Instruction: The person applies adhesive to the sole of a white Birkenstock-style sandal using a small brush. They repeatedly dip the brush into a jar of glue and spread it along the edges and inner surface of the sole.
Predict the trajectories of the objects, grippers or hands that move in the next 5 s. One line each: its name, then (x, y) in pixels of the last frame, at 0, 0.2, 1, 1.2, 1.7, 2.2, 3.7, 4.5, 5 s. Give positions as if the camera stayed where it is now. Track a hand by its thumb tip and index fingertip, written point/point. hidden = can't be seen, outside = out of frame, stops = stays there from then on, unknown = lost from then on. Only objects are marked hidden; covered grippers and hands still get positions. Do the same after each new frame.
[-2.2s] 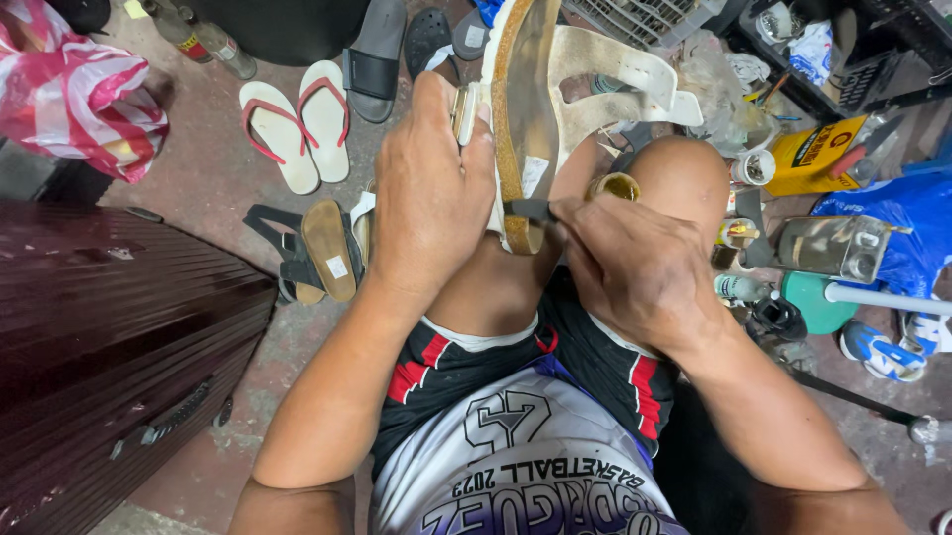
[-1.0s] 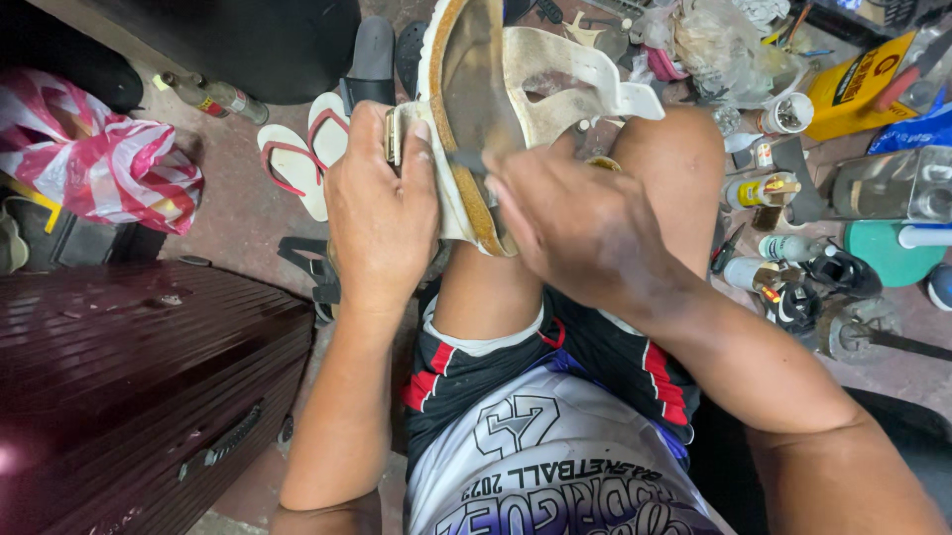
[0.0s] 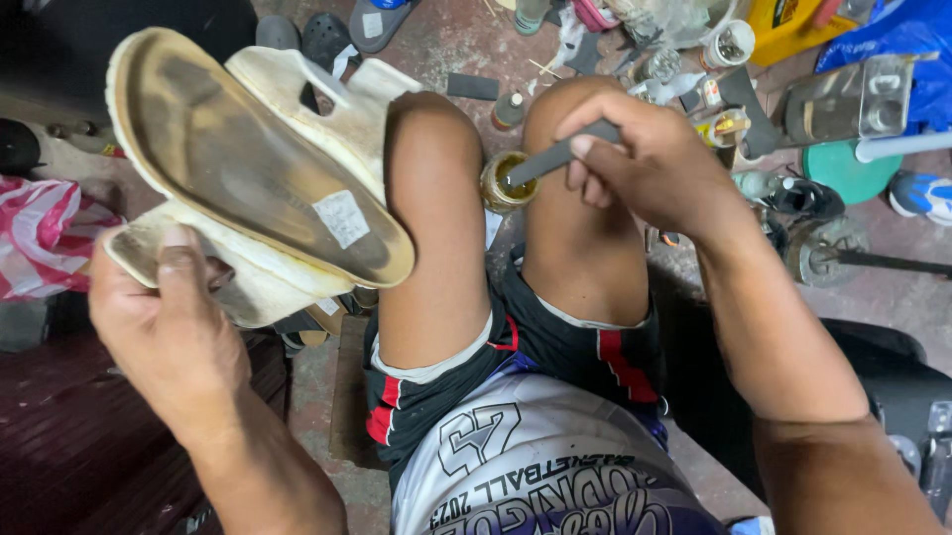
white cork-soled sandal: (265, 166) (274, 170) (306, 162) (300, 168) (298, 174) (294, 174) (263, 161) (265, 179) (250, 167)
black glue applicator stick: (559, 155) (560, 197) (415, 227) (395, 228) (370, 231) (371, 245) (342, 196) (413, 137) (358, 166)
left hand: (184, 236)/(193, 247) (194, 227)/(203, 244) (245, 210)/(231, 190) (246, 216)/(232, 196) (248, 218)/(231, 199) (245, 215)/(226, 196) (250, 229)/(220, 199) (262, 231)/(213, 197) (260, 232)/(210, 197)
right hand: (574, 150)/(560, 146) (577, 189)/(563, 187) (419, 223)/(414, 208) (396, 225)/(397, 211) (367, 227)/(368, 213) (385, 252)/(358, 224) (332, 202)/(307, 171) (383, 131)/(400, 113) (327, 156)/(340, 149)

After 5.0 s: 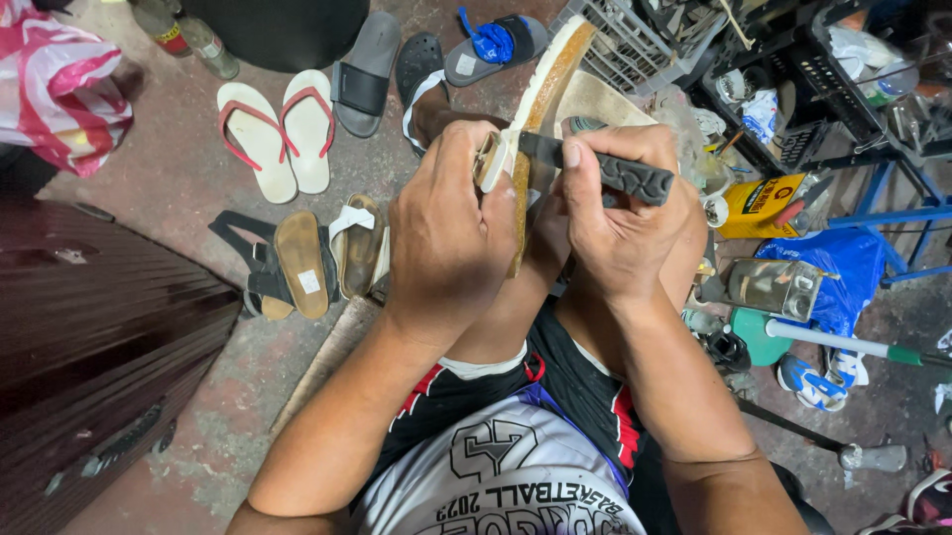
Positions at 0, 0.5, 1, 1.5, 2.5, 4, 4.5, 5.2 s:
white cork-soled sandal: (543, 126) (534, 141) (529, 137) (543, 137) (443, 156) (449, 160) stops
black glue applicator stick: (595, 165) (629, 168) (622, 168) (583, 167) (679, 250) (784, 280) (666, 295) (491, 261)
left hand: (501, 177)/(492, 132) (493, 174)/(485, 135) (489, 171)/(480, 133) (489, 164)/(484, 128) (372, 168)/(375, 165) (380, 200)/(383, 213) (385, 201)/(386, 210) (392, 205)/(393, 211)
right hand: (576, 146)/(587, 147) (599, 143)/(614, 154) (598, 149)/(616, 153) (561, 151)/(577, 150) (672, 257)/(680, 239) (813, 296)/(788, 295) (678, 294)/(671, 284) (508, 295)/(509, 264)

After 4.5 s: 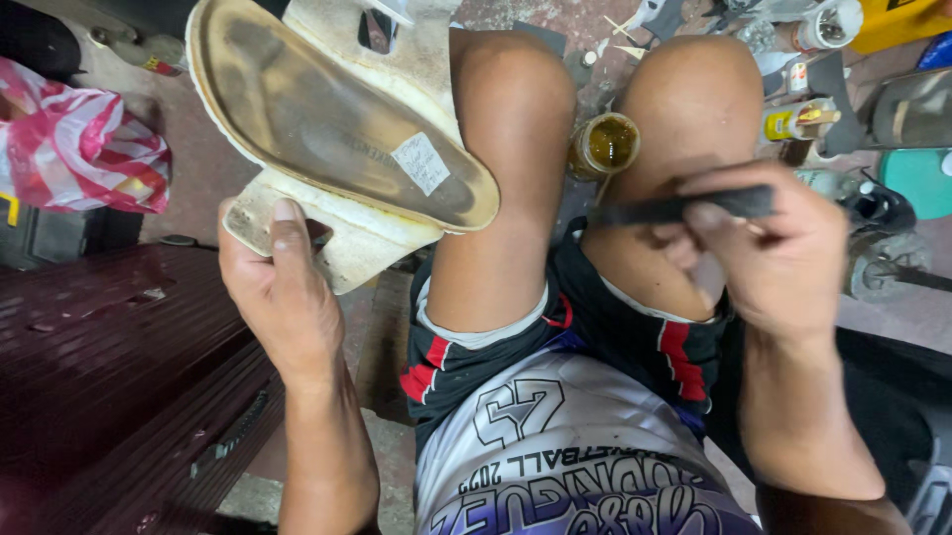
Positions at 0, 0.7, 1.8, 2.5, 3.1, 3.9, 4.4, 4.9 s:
black glue applicator stick: (681, 207) (419, 236) (413, 231) (411, 227) (407, 230) (460, 241) (456, 248) (443, 244)
right hand: (697, 202)/(689, 188) (457, 266)/(433, 237) (466, 259)/(423, 234) (466, 256)/(429, 233) (475, 262)/(425, 238) (488, 257)/(466, 229) (497, 265)/(462, 240) (492, 266)/(453, 250)

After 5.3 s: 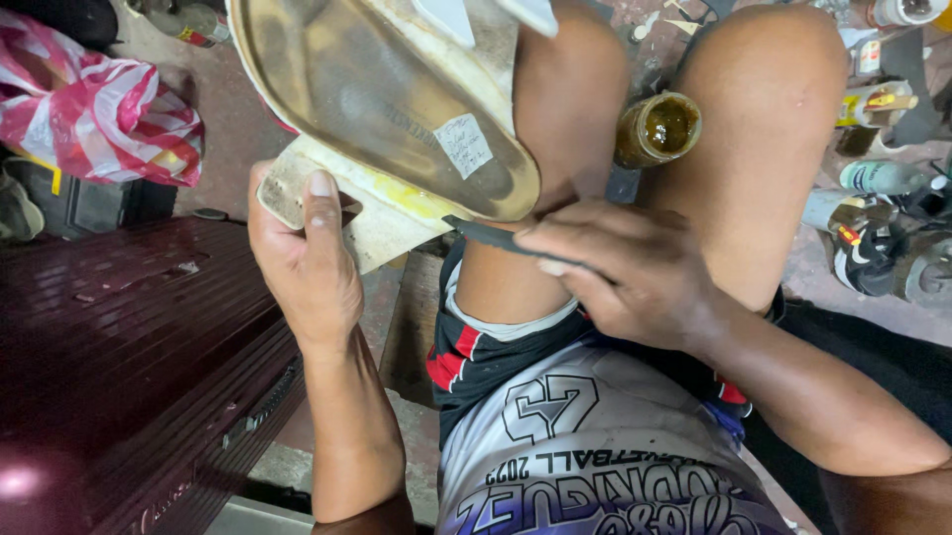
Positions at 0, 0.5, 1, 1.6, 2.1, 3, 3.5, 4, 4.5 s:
black glue applicator stick: (524, 248) (529, 231) (492, 228) (486, 233) (494, 239) (457, 224) (473, 231) (481, 231) (481, 227)
left hand: (318, 173)/(324, 178) (318, 176)/(324, 178) (324, 184)/(332, 194) (323, 188)/(330, 192) (326, 185)/(333, 192) (329, 183)/(338, 192) (326, 182)/(335, 188) (325, 180)/(330, 181) (325, 181)/(332, 191)
right hand: (547, 260)/(524, 236) (551, 254)/(549, 216) (513, 255)/(513, 218) (505, 259)/(511, 224) (512, 258)/(517, 224) (512, 258)/(474, 237) (531, 263)/(494, 244) (542, 259)/(496, 243) (549, 258)/(506, 235)

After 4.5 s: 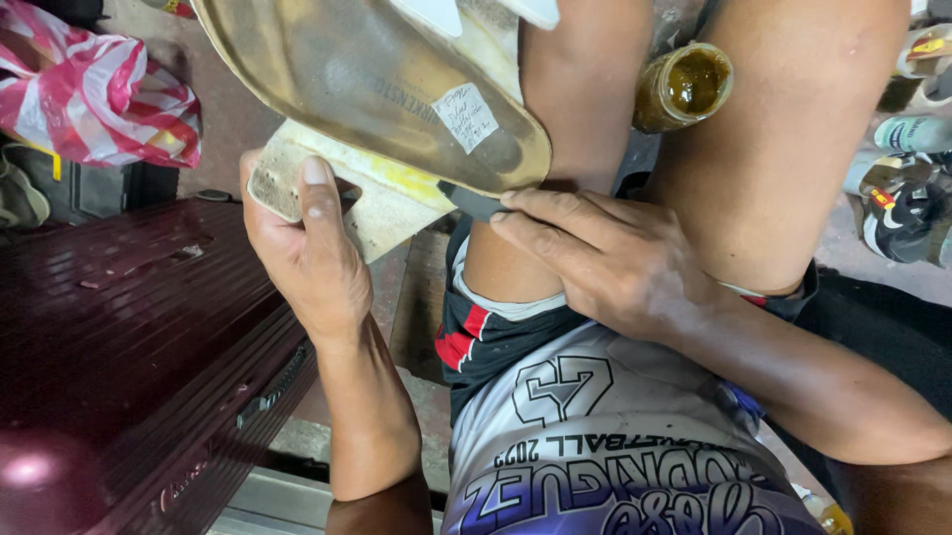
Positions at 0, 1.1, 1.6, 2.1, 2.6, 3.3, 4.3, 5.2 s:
white cork-soled sandal: (379, 83) (375, 88) (356, 69) (368, 73) (375, 72) (378, 78) (379, 77) (371, 57)
black glue applicator stick: (482, 205) (498, 215) (809, 82) (796, 70) (663, 137) (511, 214) (471, 213) (420, 195)
left hand: (311, 161)/(320, 171) (307, 163)/(318, 173) (306, 163)/(304, 166) (299, 161)/(305, 166) (302, 152)/(309, 143) (305, 154)/(319, 164) (307, 159)/(318, 163) (300, 162)/(316, 147)
right hand: (557, 237)/(510, 214) (566, 246)/(522, 219) (839, 116)/(843, 98) (819, 47)/(800, 50) outside (553, 232)/(539, 208) (528, 251)/(501, 229) (481, 230)/(445, 211)

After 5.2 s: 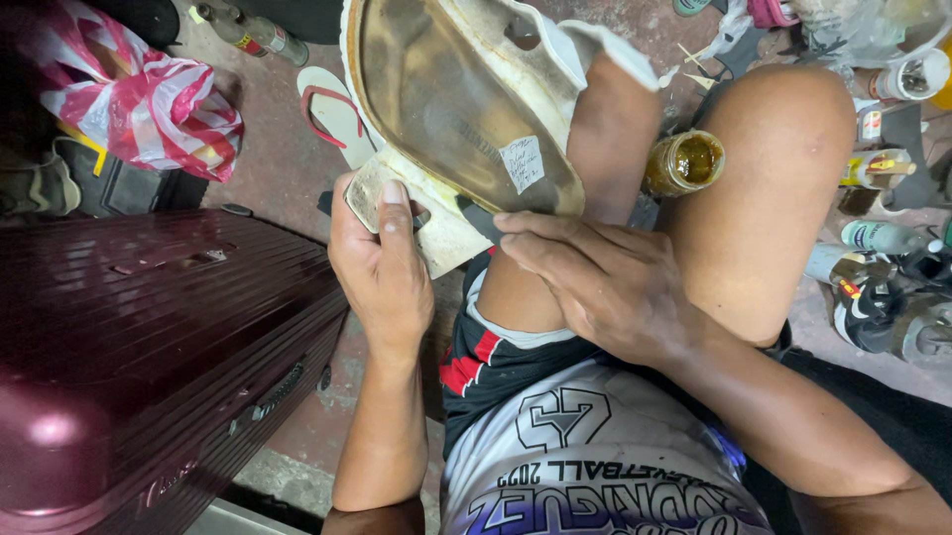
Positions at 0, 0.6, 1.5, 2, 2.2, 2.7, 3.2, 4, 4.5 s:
black glue applicator stick: (485, 223) (499, 220) (495, 210) (521, 227) (502, 215) (523, 225) (538, 219) (848, 185) (720, 163)
left hand: (390, 185)/(399, 176) (386, 179)/(406, 167) (387, 176)/(406, 162) (386, 176)/(404, 165) (386, 176)/(408, 168) (388, 176)/(407, 167) (386, 176)/(407, 170) (381, 179)/(399, 182) (385, 177)/(399, 209)
right hand: (528, 258)/(506, 237) (552, 250)/(523, 233) (537, 233)/(515, 217) (562, 253)/(536, 234) (544, 244)/(516, 225) (560, 244)/(537, 230) (573, 215)/(571, 193) (883, 211)/(890, 189) (731, 165)/(744, 145)

